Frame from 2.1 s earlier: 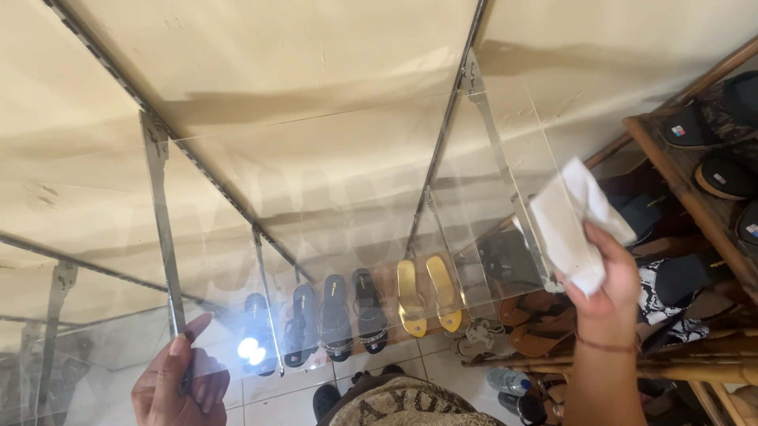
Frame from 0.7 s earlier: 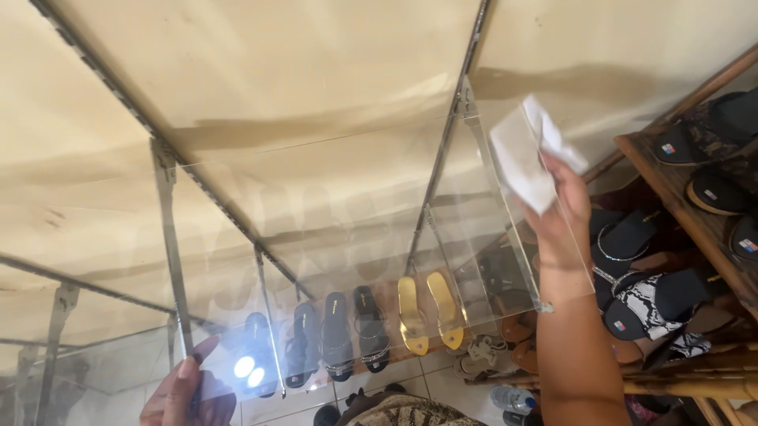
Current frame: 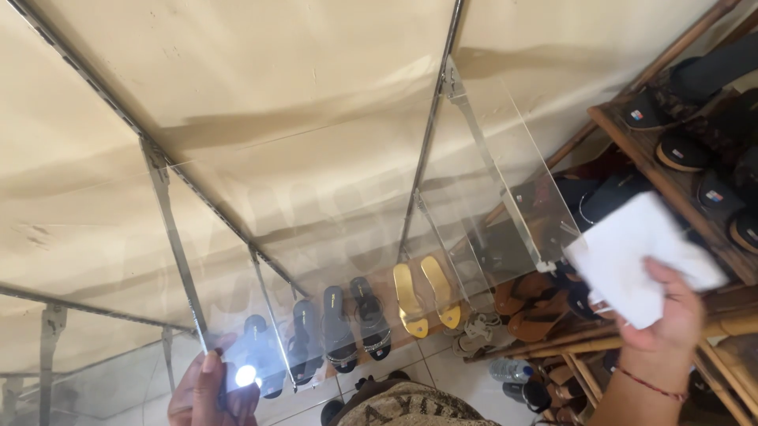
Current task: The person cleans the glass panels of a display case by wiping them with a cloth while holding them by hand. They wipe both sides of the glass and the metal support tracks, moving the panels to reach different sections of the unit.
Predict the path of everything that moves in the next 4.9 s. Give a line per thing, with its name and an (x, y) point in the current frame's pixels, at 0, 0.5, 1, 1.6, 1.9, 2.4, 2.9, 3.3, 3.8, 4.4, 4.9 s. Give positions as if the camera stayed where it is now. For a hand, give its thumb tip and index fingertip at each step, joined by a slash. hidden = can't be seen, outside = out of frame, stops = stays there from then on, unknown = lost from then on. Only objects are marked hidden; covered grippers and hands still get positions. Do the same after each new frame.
white cloth: (640, 257) (432, 264) (414, 274) (417, 256) (392, 316) (447, 275) (438, 266) (445, 262) (433, 279) (426, 288) (475, 248)
clear glass shelf panel: (361, 231) (361, 236) (355, 244) (347, 253) (343, 266) (339, 253) (339, 249) (349, 252) (344, 248) (347, 250) (339, 278)
left hand: (209, 359)/(232, 344) (226, 360)/(251, 339) (229, 372)/(245, 339) (214, 390)/(237, 348) outside/(231, 337) (386, 326)/(408, 285) (386, 306)/(421, 285) (391, 313)/(428, 283) (383, 320)/(406, 282) (381, 320)/(408, 284) (415, 322)/(432, 288)
right hand: (657, 260)/(640, 234) (421, 284)/(424, 265) (405, 302)/(403, 272) (395, 284)/(395, 255) (380, 336)/(387, 310) (419, 303)/(430, 267) (441, 285)/(426, 257) (435, 295)/(432, 262) (423, 300)/(420, 269) (413, 308)/(411, 278) (476, 279)/(455, 249)

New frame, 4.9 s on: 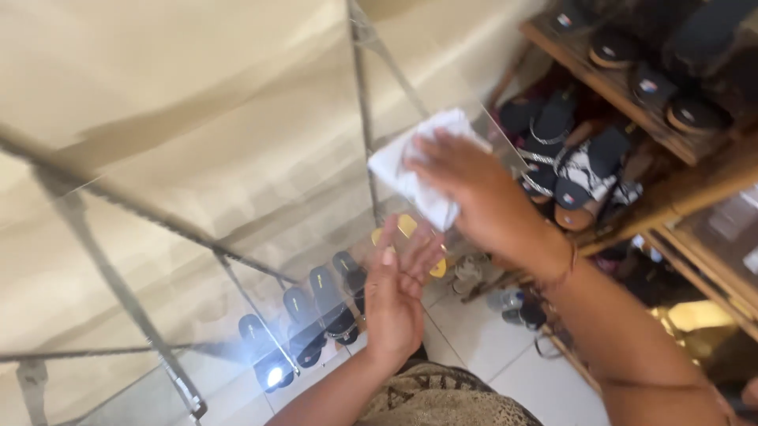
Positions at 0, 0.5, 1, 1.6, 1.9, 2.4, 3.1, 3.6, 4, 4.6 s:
white cloth: (424, 166) (388, 85) (368, 127) (313, 238) (326, 210) (120, 217) (341, 242) (125, 211) (263, 88) (256, 247)
clear glass shelf panel: (302, 237) (284, 214) (300, 199) (297, 206) (279, 218) (267, 235) (257, 231) (270, 234) (269, 233) (278, 220)
left hand: (387, 255)/(398, 221) (382, 243)/(387, 202) (397, 244)/(397, 202) (222, 368)/(262, 303) (212, 365)/(235, 308) (209, 366)/(240, 307) (201, 368)/(242, 307) (237, 346)/(243, 300) (236, 347)/(230, 303) (238, 349)/(235, 306)
right hand: (433, 196)/(404, 172) (401, 118)/(367, 87) (381, 152)/(350, 140) (326, 267)/(304, 246) (325, 230)/(313, 218) (155, 237)/(100, 231) (355, 266)/(319, 255) (158, 241)/(107, 230) (279, 108)/(245, 102) (264, 276)/(245, 258)

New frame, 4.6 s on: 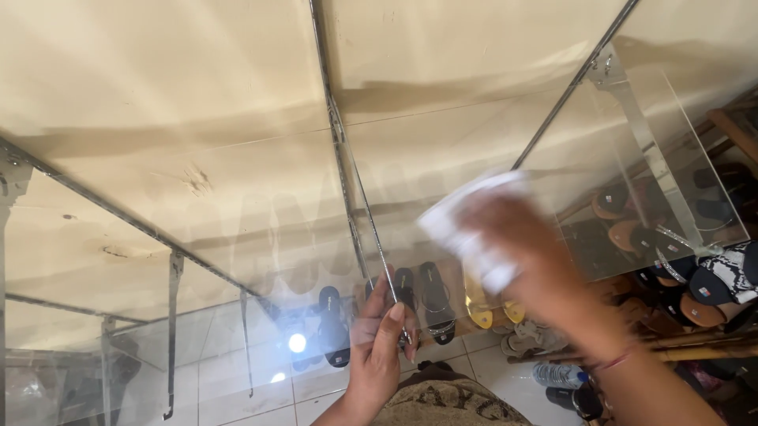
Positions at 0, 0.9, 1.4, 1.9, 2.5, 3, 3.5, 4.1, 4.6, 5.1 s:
white cloth: (474, 228) (683, 194) (516, 199) (440, 229) (631, 113) (630, 206) (620, 224) outside (712, 279) (703, 278)
clear glass shelf panel: (468, 213) (485, 222) (481, 211) (474, 212) (475, 216) (466, 213) (474, 218) (465, 220) (483, 216) (475, 215)
left hand: (395, 310)/(389, 271) (385, 311)/(383, 270) (380, 312)/(378, 275) (374, 315)/(371, 277) (373, 317)/(373, 278) (366, 323)/(362, 282) (358, 326)/(361, 286) (481, 350)/(475, 332) (672, 273)/(644, 215) (689, 262)/(658, 214)
right hand: (466, 256)/(463, 233) (656, 206)/(655, 180) (506, 232)/(511, 211) (447, 246)/(428, 218) (620, 131)/(613, 95) (624, 218)/(612, 195) (604, 254)/(597, 220) outside (737, 288)/(717, 258) (724, 283)/(707, 260)

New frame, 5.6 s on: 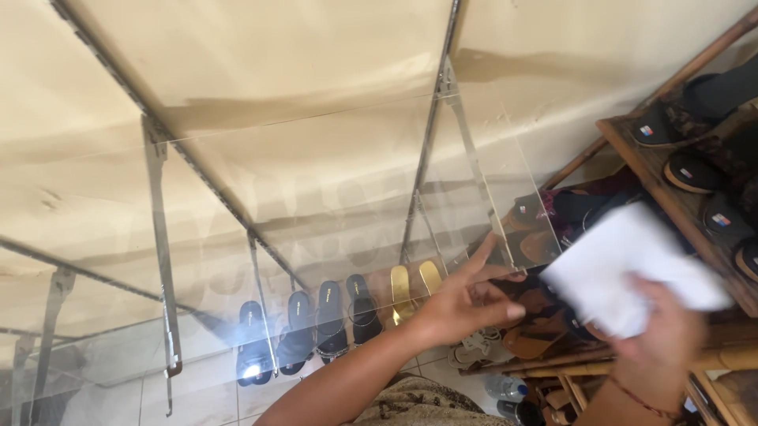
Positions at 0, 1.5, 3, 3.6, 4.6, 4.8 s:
white cloth: (631, 270) (404, 242) (422, 149) (464, 268) (333, 237) (368, 197)
left hand: (509, 310)/(487, 234) (166, 342)/(184, 303) (180, 331)/(192, 299) stops
right hand: (639, 277)/(646, 248) (410, 243)/(405, 233) (431, 153)/(416, 137) (476, 282)/(457, 262) (344, 258)/(331, 232) (383, 213)/(374, 187)

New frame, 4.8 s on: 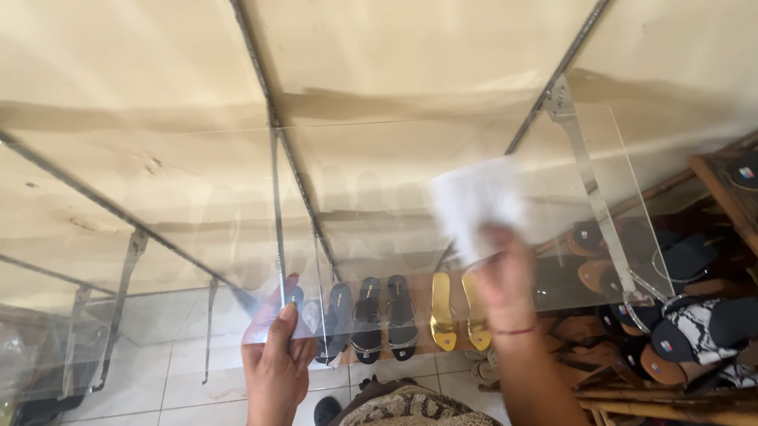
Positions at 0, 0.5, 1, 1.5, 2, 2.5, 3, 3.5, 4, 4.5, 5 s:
white cloth: (477, 206) (496, 172) (558, 237) (518, 190) (353, 161) (427, 161) (356, 250) (395, 290) (359, 259) (367, 287) (365, 245)
clear glass shelf panel: (432, 225) (440, 226) (428, 224) (432, 222) (411, 220) (397, 224) (388, 223) (400, 226) (398, 229) (398, 229) (404, 234)
left hand: (288, 310)/(295, 280) (291, 309)/(297, 280) (286, 312)/(295, 283) (298, 313)/(302, 282) (313, 300)/(319, 273) (305, 302)/(310, 274) (310, 303)/(298, 269) (317, 305)/(312, 273) (316, 308)/(309, 275) stops
right hand: (493, 224)/(484, 196) (504, 189)/(495, 160) (565, 260)/(556, 233) (521, 209)/(514, 183) (363, 182)/(353, 165) (429, 178)/(425, 153) (362, 268)/(351, 238) (406, 310)/(390, 292) (364, 279)/(350, 254) (375, 307)/(358, 268) (370, 263)/(363, 236)

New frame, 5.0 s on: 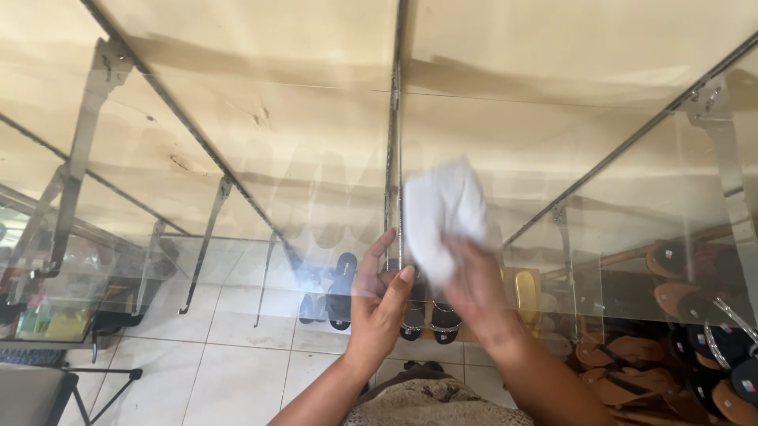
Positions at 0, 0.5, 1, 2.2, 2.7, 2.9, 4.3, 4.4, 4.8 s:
white cloth: (447, 218) (585, 267) (575, 204) (444, 155) (663, 173) (667, 242) (666, 261) (618, 268) (666, 299)
clear glass shelf panel: (503, 211) (508, 210) (502, 205) (513, 207) (535, 214) (527, 209) (538, 212) stops
left hand: (408, 272)/(394, 235) (396, 274)/(391, 238) (394, 274)/(386, 238) (392, 275)/(386, 241) (390, 275)/(382, 243) (385, 274)/(379, 243) (390, 274)/(384, 238) stops
right hand: (450, 236)/(444, 209) (580, 299)/(578, 276) (562, 215)/(564, 192) (449, 177)/(445, 147) (660, 187)/(663, 160) (670, 259)/(667, 231) (662, 281)/(664, 244) (609, 293)/(609, 271) (669, 319)/(668, 286)

